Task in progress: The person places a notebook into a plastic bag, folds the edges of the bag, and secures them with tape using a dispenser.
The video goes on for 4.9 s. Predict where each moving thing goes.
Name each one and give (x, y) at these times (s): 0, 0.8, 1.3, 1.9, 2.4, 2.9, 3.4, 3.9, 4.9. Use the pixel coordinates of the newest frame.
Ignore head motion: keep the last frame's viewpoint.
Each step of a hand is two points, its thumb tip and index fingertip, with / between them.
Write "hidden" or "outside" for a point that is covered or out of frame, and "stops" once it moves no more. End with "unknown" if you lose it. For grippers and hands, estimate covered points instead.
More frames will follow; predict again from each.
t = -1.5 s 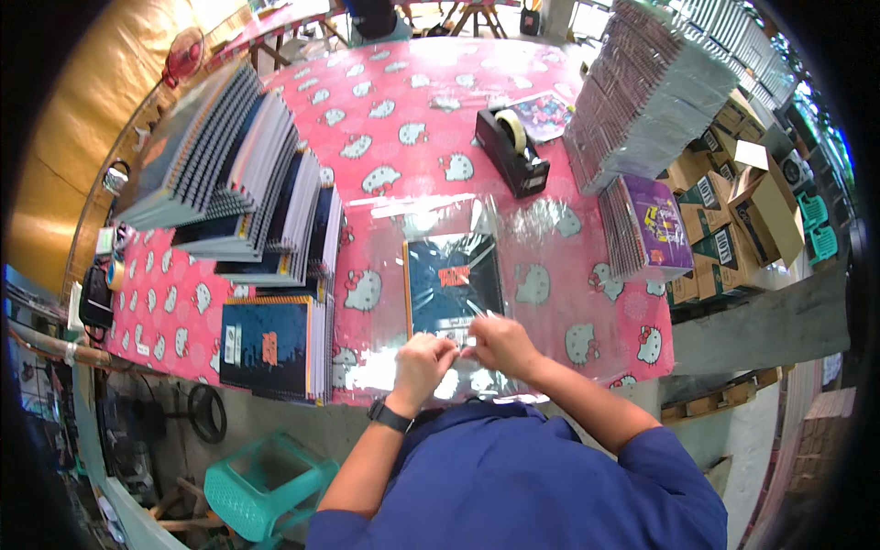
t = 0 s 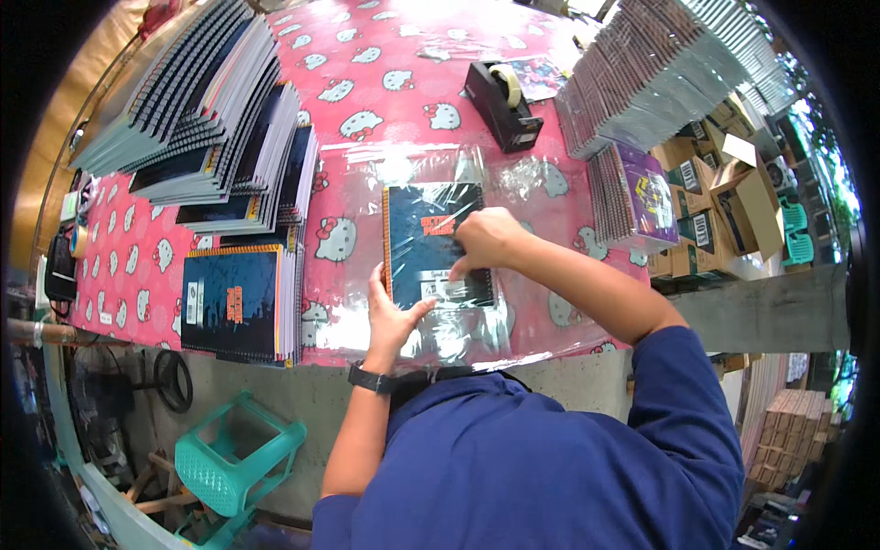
plastic-wrapped bundle of spiral notebooks: (437, 245) (684, 198) (648, 182) (661, 188) stops
bundle of blue spiral notebooks: (236, 301) (236, 301) (236, 301) (240, 308) (258, 331) (492, 303) (460, 269) (465, 250) (459, 251)
left hand: (433, 300)/(383, 264) (640, 181)/(670, 172) (639, 195)/(606, 173) (183, 319)/(181, 316) (204, 335)/(178, 310) (468, 322)/(441, 264) (439, 254)/(431, 254) (443, 235)/(435, 237) (455, 262)/(389, 223)
right hand: (457, 279)/(479, 246) (715, 237)/(706, 212) (676, 210)/(671, 197) (293, 259)/(300, 238) (335, 360)/(329, 321) (506, 315)/(513, 261) (494, 257)/(502, 255) (550, 227)/(556, 213) (495, 348)/(490, 337)

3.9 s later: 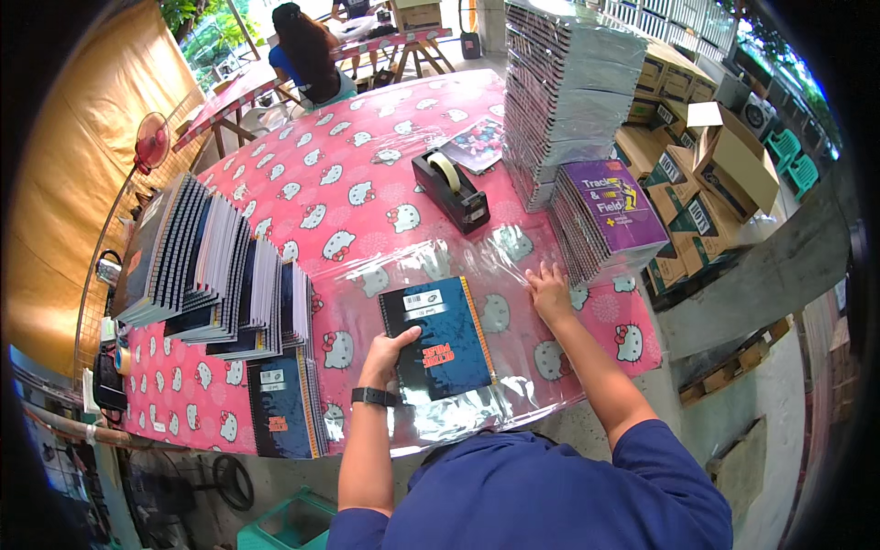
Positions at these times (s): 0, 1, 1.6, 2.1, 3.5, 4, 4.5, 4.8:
clear plastic wrapping sheet: (454, 337) (446, 344) (433, 347) (424, 346) (404, 352) (421, 339) (431, 344) (436, 347)
left hand: (418, 329)/(417, 331) (436, 350)/(375, 328) (412, 348)/(379, 327) (419, 344)/(384, 331) (361, 390)/(358, 387) (400, 340)/(390, 333) (391, 340)/(387, 311) (406, 361)/(390, 327)
right hand: (526, 285)/(529, 270) (485, 416)/(478, 407) (465, 348)/(476, 332) (456, 351)/(475, 321) (431, 369)/(415, 344) (425, 339)/(430, 336) (431, 333)/(429, 336) (457, 368)/(436, 317)

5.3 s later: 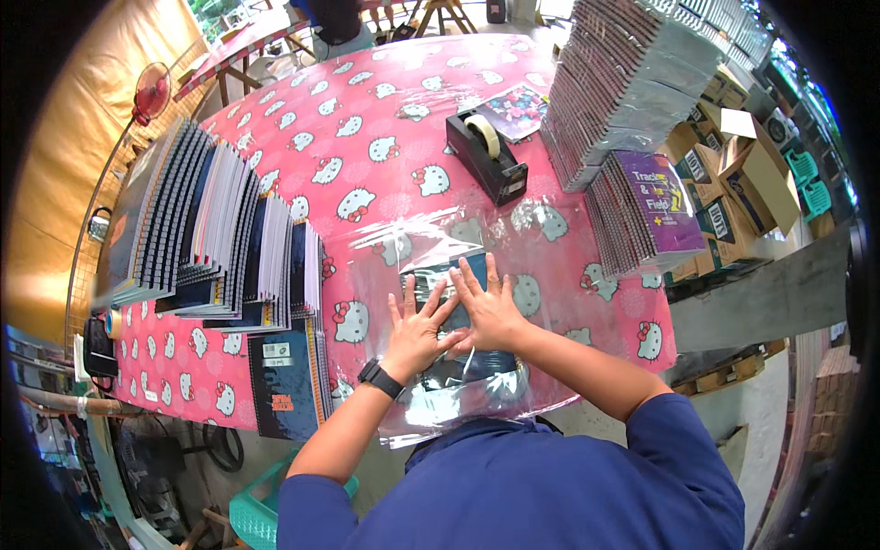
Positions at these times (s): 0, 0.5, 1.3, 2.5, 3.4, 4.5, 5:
clear plastic wrapping sheet: (455, 323) (462, 320) (458, 328) (440, 298) (449, 308) stops
left hand: (463, 337)/(458, 295) (467, 339)/(462, 297) (467, 337)/(460, 291) (427, 333)/(359, 269) (426, 351)/(419, 339) (406, 377)/(380, 303) (444, 385)/(448, 313)
right hand: (455, 353)/(450, 274) (513, 158)/(527, 145) (457, 297)/(475, 282) (510, 293)/(510, 216) (492, 325)/(486, 289) (528, 317)/(501, 285) (504, 295)/(456, 264)

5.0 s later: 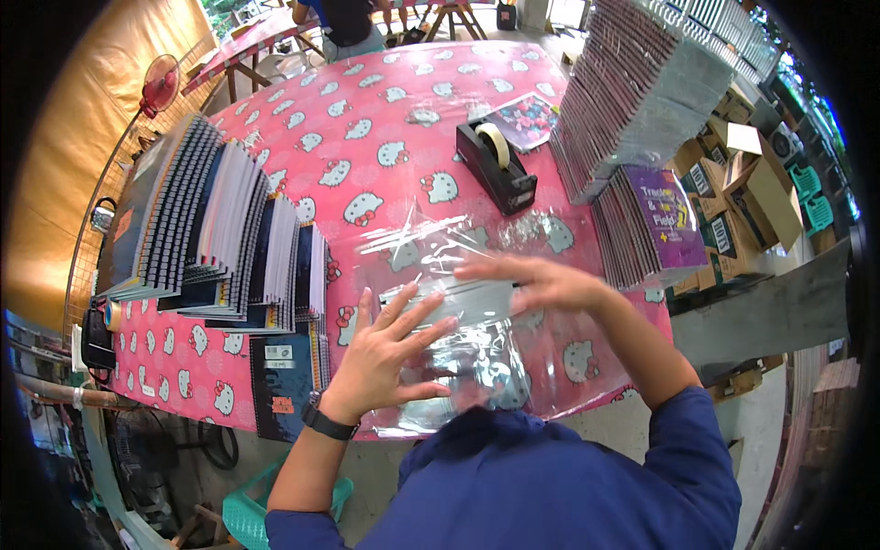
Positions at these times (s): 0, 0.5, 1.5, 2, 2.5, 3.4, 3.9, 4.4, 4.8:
bundle of blue spiral notebooks: (451, 319) (457, 311) (450, 317) (465, 332) (454, 330) (455, 296) (453, 309) stops
clear plastic wrapping sheet: (451, 319) (457, 311) (451, 309) (464, 315) (451, 312) (454, 289) (452, 309) stops
left hand: (448, 394)/(453, 322) (442, 399)/(452, 330) (433, 384)/(451, 316) (458, 322)/(451, 302) (438, 312)/(435, 287) (447, 296)/(421, 263) (501, 354)/(477, 291) (494, 358)/(476, 290) (493, 354)/(480, 286)
right hand: (511, 307)/(463, 273) (515, 163)/(523, 175) (439, 297)/(469, 268) (496, 220)/(485, 212) (482, 331)/(457, 265) (428, 263)/(442, 264) (515, 170)/(519, 175) (470, 207)/(475, 218) (439, 276)/(457, 266)

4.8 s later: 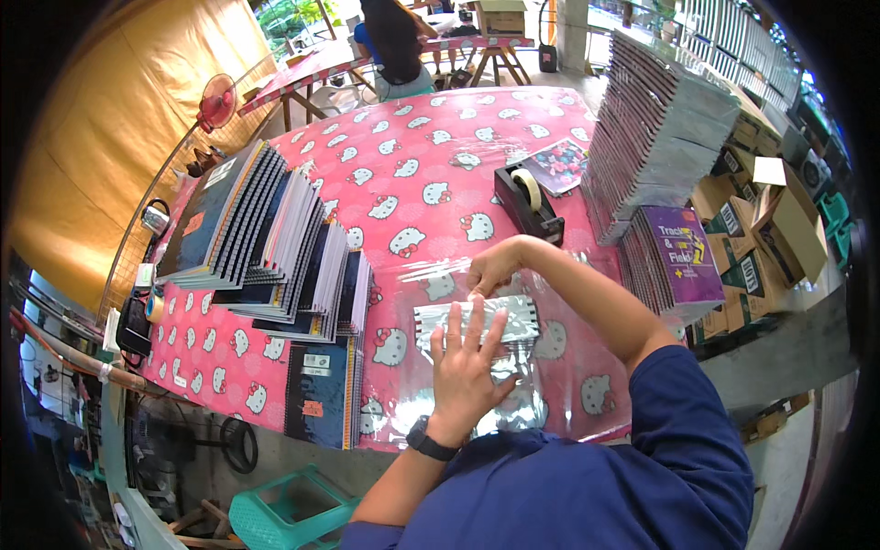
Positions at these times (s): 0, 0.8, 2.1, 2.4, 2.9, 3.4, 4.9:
bundle of blue spiral notebooks: (476, 330) (489, 340) (473, 372) (494, 363) (473, 358) (482, 347) (487, 347)
clear plastic wrapping sheet: (476, 330) (488, 335) (475, 353) (494, 356) (473, 356) (483, 350) (487, 348)
left hand: (512, 376)/(503, 312) (459, 376)/(434, 310) (478, 249)/(474, 222) (477, 396)/(465, 385) (452, 413)/(444, 356) (440, 417)/(416, 358) (469, 428)/(487, 371)
right hand: (472, 305)/(489, 298) (520, 341)/(523, 300) (565, 353)/(559, 341) (542, 369)/(532, 338) (527, 400)/(490, 372) (562, 389)/(537, 338) (527, 247)/(514, 264)

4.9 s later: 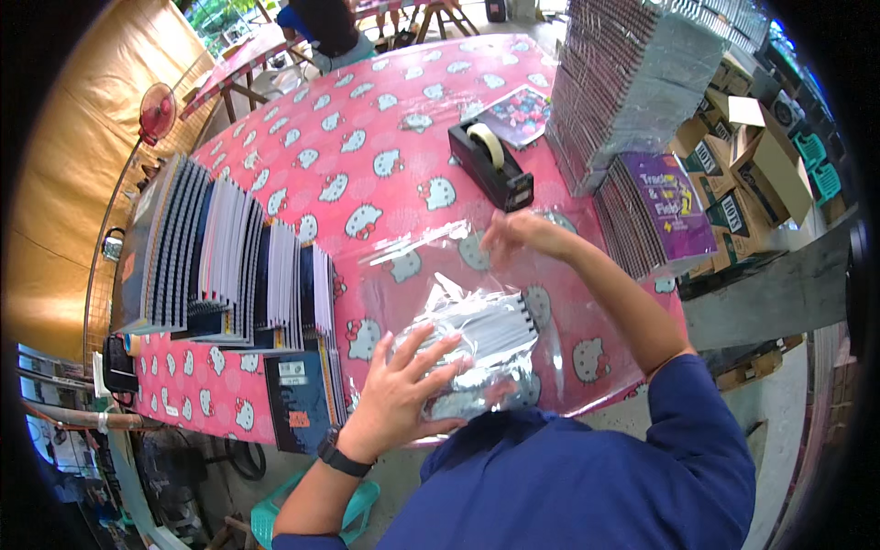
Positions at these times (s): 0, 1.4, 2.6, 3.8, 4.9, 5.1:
bundle of blue spiral notebooks: (467, 341) (473, 351) (481, 351) (476, 340) (449, 339) (445, 340)
clear plastic wrapping sheet: (467, 337) (475, 336) (474, 342) (470, 332) (451, 334) (448, 337)
left hand: (460, 425)/(470, 364) (458, 387)/(463, 347) (459, 310)/(456, 302) (441, 344)/(432, 330) (446, 382)/(403, 361) (448, 385)/(407, 365)
right hand: (499, 212)/(486, 231) (523, 320)/(535, 286) (442, 292)/(438, 281) (479, 344)/(477, 337) (462, 368)/(475, 355) (496, 234)/(498, 224)

